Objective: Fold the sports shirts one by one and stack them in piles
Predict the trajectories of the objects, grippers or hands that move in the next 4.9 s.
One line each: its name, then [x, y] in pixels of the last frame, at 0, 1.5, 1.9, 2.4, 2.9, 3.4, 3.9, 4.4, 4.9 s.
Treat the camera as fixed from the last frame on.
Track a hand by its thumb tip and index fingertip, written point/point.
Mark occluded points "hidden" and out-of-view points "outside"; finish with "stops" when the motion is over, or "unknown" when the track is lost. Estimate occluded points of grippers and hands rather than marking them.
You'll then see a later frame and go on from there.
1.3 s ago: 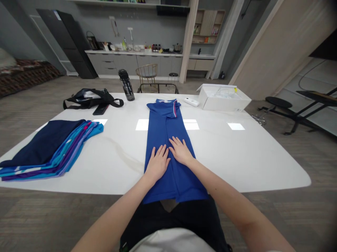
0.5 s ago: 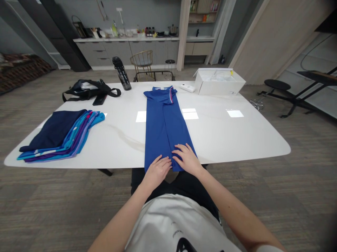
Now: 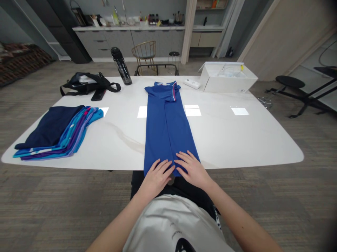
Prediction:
royal blue polo shirt: [167, 126] [168, 124] [168, 126] [167, 125] [168, 125] [168, 125] [168, 127] [167, 127] [165, 111]
left hand: [169, 175]/[176, 167] [172, 172]/[173, 171] [148, 162]/[161, 164] [145, 164]/[152, 166] [148, 162]/[158, 162] [152, 162]/[157, 164] [146, 167]/[164, 168] [151, 166]/[167, 162] [153, 126]/[163, 129]
right hand: [178, 168]/[173, 162] [178, 171]/[176, 170] [193, 157]/[186, 158] [200, 161]/[194, 162] [198, 160]/[191, 160] [196, 159]/[194, 160] [200, 164]/[187, 162] [197, 165]/[180, 164] [186, 130]/[179, 131]

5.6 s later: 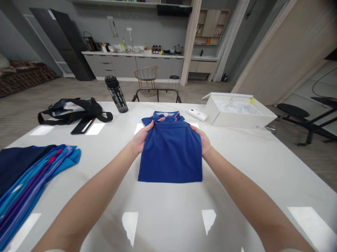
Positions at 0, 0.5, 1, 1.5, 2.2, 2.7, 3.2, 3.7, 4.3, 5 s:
royal blue polo shirt: [171, 150] [167, 140] [166, 139] [166, 140] [165, 139] [164, 139] [166, 138] [165, 138] [166, 141] [166, 142]
left hand: [155, 121]/[164, 119] [155, 111]/[158, 114] [153, 110]/[153, 110] [166, 124]/[164, 118] [165, 124]/[163, 119] [167, 130]/[166, 125] [166, 134]/[166, 128] [165, 141]/[168, 136] [164, 150]/[164, 141] [164, 157]/[160, 146]
right hand: [189, 127]/[180, 131] [176, 110]/[173, 113] [177, 109]/[176, 111] [170, 120]/[171, 117] [169, 122]/[171, 117] [168, 128]/[170, 122] [167, 134]/[168, 127] [173, 139]/[171, 131] [175, 147]/[179, 138] [178, 156]/[182, 146]

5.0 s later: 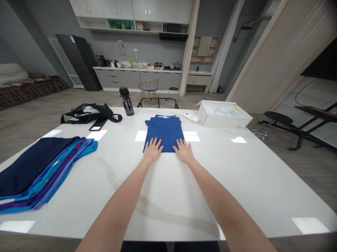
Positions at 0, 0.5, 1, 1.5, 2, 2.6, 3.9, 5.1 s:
royal blue polo shirt: [165, 134] [165, 134] [165, 135] [166, 152] [167, 176] [168, 173] [251, 183] [253, 162]
left hand: [163, 146]/[161, 139] [151, 154]/[152, 147] [145, 153]/[150, 151] [140, 176]/[146, 174] [135, 215]/[145, 210] [153, 146]/[150, 139] [229, 141]/[230, 133] [225, 135]/[224, 132]
right hand: [174, 146]/[178, 140] [174, 153]/[176, 146] [186, 152]/[181, 151] [193, 175]/[186, 174] [199, 210]/[191, 210] [182, 148]/[188, 142] [287, 158]/[287, 151] [252, 138]/[252, 134]

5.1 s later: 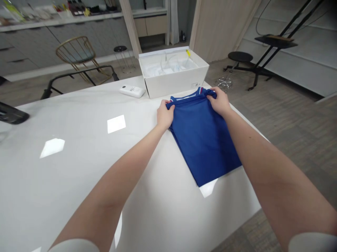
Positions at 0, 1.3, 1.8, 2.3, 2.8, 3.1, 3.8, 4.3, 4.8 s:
left hand: [172, 107]/[170, 102] [217, 185]/[216, 164] [172, 219]/[179, 196] outside/[9, 229] outside outside unknown
right hand: [207, 98]/[207, 92] [227, 146]/[226, 134] [215, 157]/[221, 146] [39, 215]/[44, 210] outside outside outside outside [79, 218]/[70, 187]

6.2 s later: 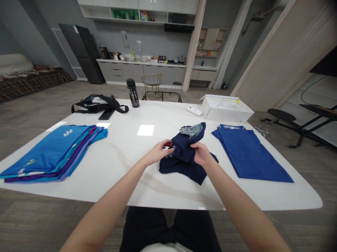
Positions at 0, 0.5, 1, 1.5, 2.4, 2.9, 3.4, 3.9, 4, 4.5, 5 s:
navy T-shirt with patterned sleeves: [184, 155] [188, 156] [180, 156] [162, 137] [161, 151] [164, 144] [167, 137] [169, 136] [170, 136] [170, 139] [168, 151]
left hand: [174, 149]/[176, 142] [177, 163]/[182, 151] [163, 139]/[167, 135] [165, 110]/[164, 106] [158, 129]/[156, 128] [139, 122]/[134, 118] [165, 135]/[165, 132] [149, 133]/[145, 132] [158, 141]/[152, 135] [156, 143]/[155, 139] [158, 168]/[155, 152]
right hand: [190, 142]/[183, 143] [197, 142]/[192, 143] [192, 137]/[194, 139] [190, 108]/[190, 107] [167, 129]/[170, 128] unknown

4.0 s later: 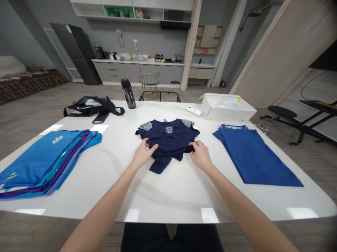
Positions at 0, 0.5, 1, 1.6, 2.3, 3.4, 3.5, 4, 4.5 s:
navy T-shirt with patterned sleeves: [168, 141] [168, 143] [166, 155] [168, 160] [169, 167] [171, 164] [171, 164] [172, 171] [173, 169]
left hand: [155, 145]/[149, 139] [153, 148]/[152, 143] [157, 177]/[152, 159] [162, 194]/[164, 189] [148, 203]/[156, 193] [138, 209]/[145, 199] [134, 211]/[142, 203] [147, 213]/[149, 210] [157, 209]/[159, 187]
right hand: [194, 151]/[190, 145] [180, 159]/[177, 157] [190, 183]/[189, 183] [188, 195]/[185, 192] [217, 217]/[208, 203] [212, 212]/[208, 203] [212, 214]/[209, 204] [211, 209]/[210, 209] [206, 220]/[200, 198]

